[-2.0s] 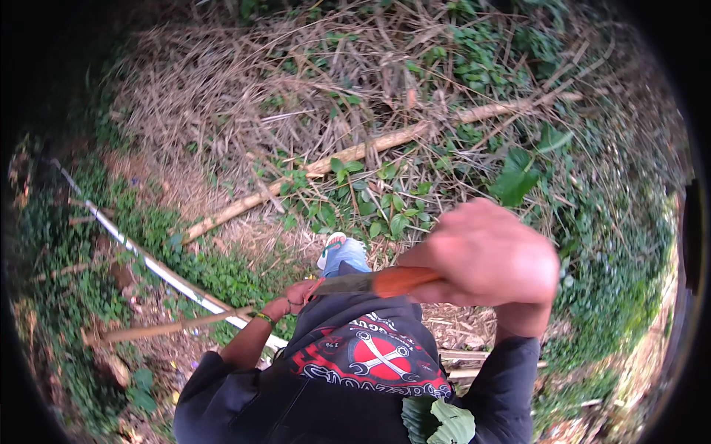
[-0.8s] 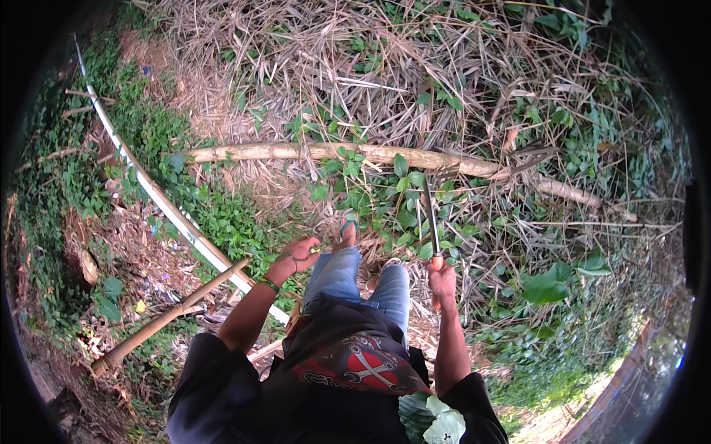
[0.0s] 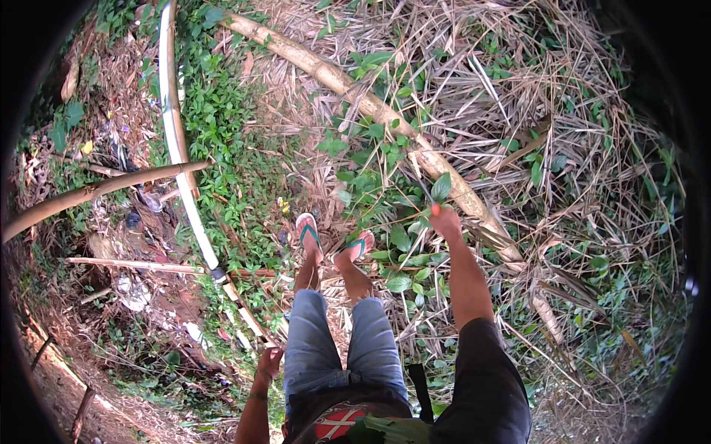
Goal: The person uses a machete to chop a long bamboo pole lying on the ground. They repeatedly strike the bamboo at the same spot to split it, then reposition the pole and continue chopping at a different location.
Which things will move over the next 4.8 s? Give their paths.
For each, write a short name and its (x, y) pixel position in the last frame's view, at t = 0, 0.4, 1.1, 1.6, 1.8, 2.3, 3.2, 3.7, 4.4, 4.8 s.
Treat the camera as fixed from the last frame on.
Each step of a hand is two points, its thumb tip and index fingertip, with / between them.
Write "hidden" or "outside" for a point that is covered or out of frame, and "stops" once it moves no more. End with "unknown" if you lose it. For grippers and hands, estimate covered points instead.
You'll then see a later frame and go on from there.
machete with orange handle: (423, 186) (412, 78) (395, 150) (455, 229) (432, 227) (457, 229) (388, 172) (392, 169) (400, 166) (413, 204)
left hand: (283, 350)/(279, 348) (284, 349)/(283, 346) (274, 341)/(275, 337) (283, 332)/(280, 323) (285, 313)/(276, 294) (276, 302)/(255, 273) (279, 280)/(254, 261) (288, 215)/(258, 197) (300, 195)/(274, 176) (291, 188)/(265, 169)
right hand: (431, 214)/(440, 214) (418, 139)/(423, 144) (424, 184)/(430, 182) (439, 257)/(444, 262) (406, 245)/(407, 251) (429, 205)/(426, 207) (359, 182)/(362, 185) (361, 178)/(364, 178) (367, 168)/(367, 173) (386, 211)/(386, 217)

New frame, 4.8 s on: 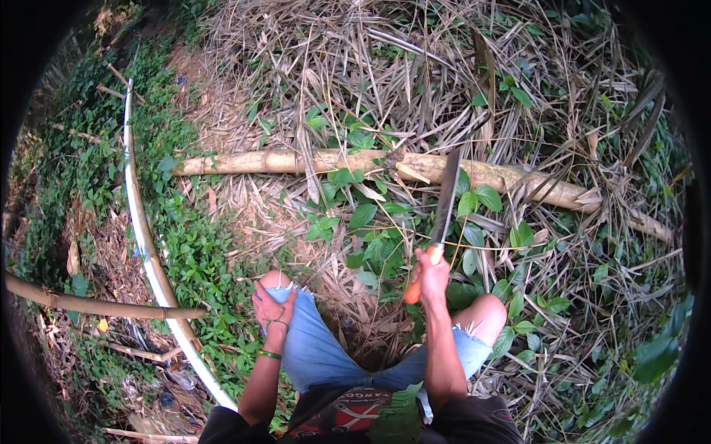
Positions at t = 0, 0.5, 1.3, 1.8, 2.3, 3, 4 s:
machete with orange handle: (443, 216) (400, 197) (401, 192) (471, 192) (408, 180) (435, 173) (401, 194)
left hand: (293, 294)/(253, 281) (297, 298)/(255, 285) (294, 298)/(253, 285) (290, 305)/(248, 294) (293, 298)/(253, 287) (55, 280)/(47, 303) (29, 274)/(28, 292)
right hand: (419, 249)/(424, 258) (379, 223)/(386, 225) (386, 218)/(391, 219) (421, 195)/(427, 203) (405, 214)/(410, 216) (445, 204)/(450, 207) (391, 224)/(394, 224)

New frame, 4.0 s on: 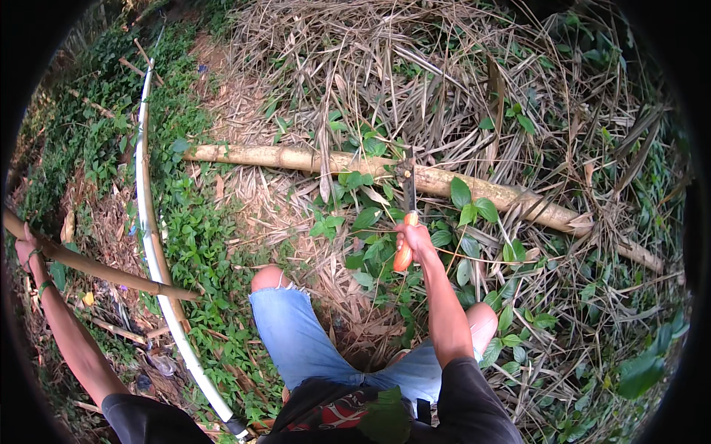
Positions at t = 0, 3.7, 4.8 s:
machete with orange handle: (409, 200) (595, 260) (559, 267)
left hand: (28, 220)/(24, 239) (100, 224)/(80, 224) (214, 205)/(204, 173)
right hand: (396, 227)/(399, 228) (580, 280)/(581, 282) (532, 287)/(532, 296)

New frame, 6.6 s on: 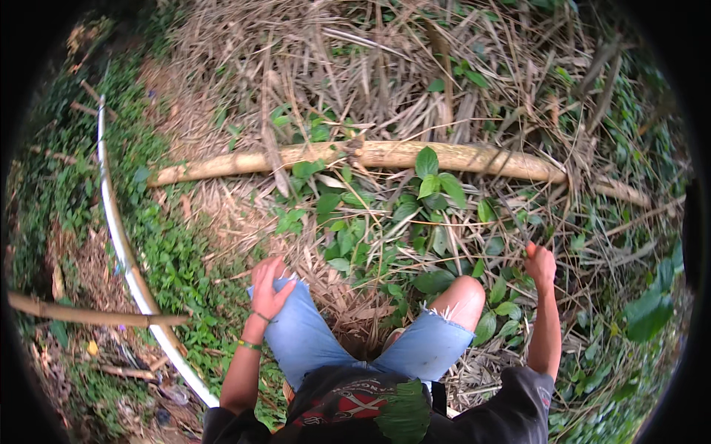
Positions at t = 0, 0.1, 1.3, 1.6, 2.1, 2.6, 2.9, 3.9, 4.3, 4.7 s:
machete with orange handle: (544, 238) (534, 246) (552, 194) (549, 189) (547, 198) (550, 184) (569, 206) (559, 191) (443, 105) (556, 172)
long thick bamboo pole: (417, 154) (417, 154) (417, 154) (417, 154) (417, 154) (417, 154) (438, 167) (451, 172) (449, 162) (459, 175)
left hand: (291, 283)/(278, 258) (299, 279)/(287, 253) (355, 292)/(356, 271) (327, 273)/(333, 262) (306, 231)/(313, 229) (398, 185)/(402, 161) (410, 173)/(416, 138) (403, 175)/(412, 141) (399, 173)/(403, 140) (407, 175)/(415, 144)
right hand: (529, 255)/(533, 255) (529, 262)/(536, 262) (549, 223)/(547, 235) (551, 208)/(548, 219) (547, 211)/(541, 218) (549, 206)/(546, 219) (557, 231)/(547, 250) (557, 205)/(549, 224) (507, 156)/(525, 162) (556, 186)/(551, 209)

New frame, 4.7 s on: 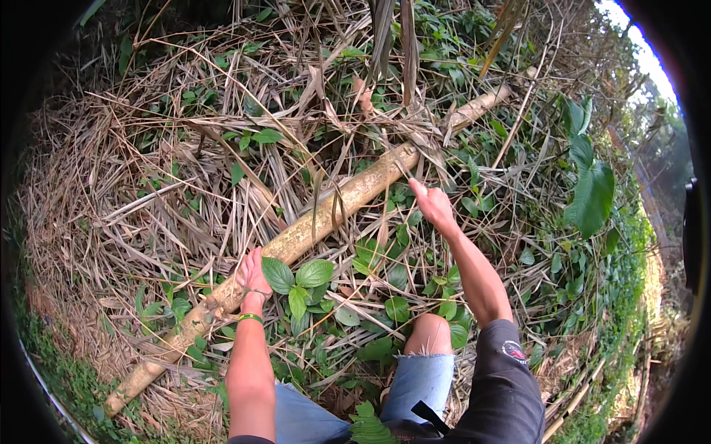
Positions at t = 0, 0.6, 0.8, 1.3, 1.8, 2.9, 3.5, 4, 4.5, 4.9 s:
machete with orange handle: (400, 164) (407, 160) (414, 159) (394, 163) (289, 170) (289, 200) (357, 151) (406, 157) (414, 162) (405, 163)
right hand: (409, 181)/(419, 201) (422, 181)/(434, 193) (419, 176)/(420, 202) (407, 192)/(421, 195) (353, 205)/(374, 203) (362, 207)/(385, 205) (383, 179)/(401, 203) (416, 170)/(420, 196) (410, 178)/(420, 190) (419, 193)/(421, 217)

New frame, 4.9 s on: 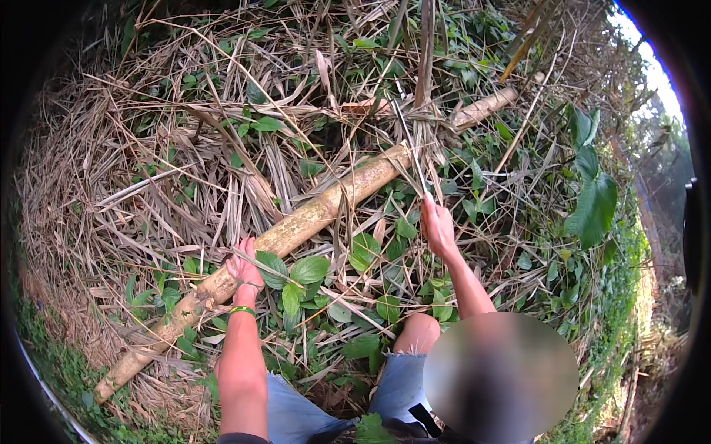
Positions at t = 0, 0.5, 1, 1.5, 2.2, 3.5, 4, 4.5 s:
machete with orange handle: (414, 161) (416, 155) (397, 157) (434, 146) (414, 151) (416, 151) (336, 97) (406, 146)
long thick bamboo pole: (311, 216) (313, 216) (307, 219) (315, 221) (303, 223) (306, 224) (301, 220) (297, 223)
right hand: (427, 193)/(426, 217) (428, 186)/(434, 201) (415, 185)/(422, 202) (439, 159)/(457, 174) (431, 159)/(451, 180) (439, 164)/(446, 188) (404, 145)/(424, 160) (430, 172)/(429, 195)

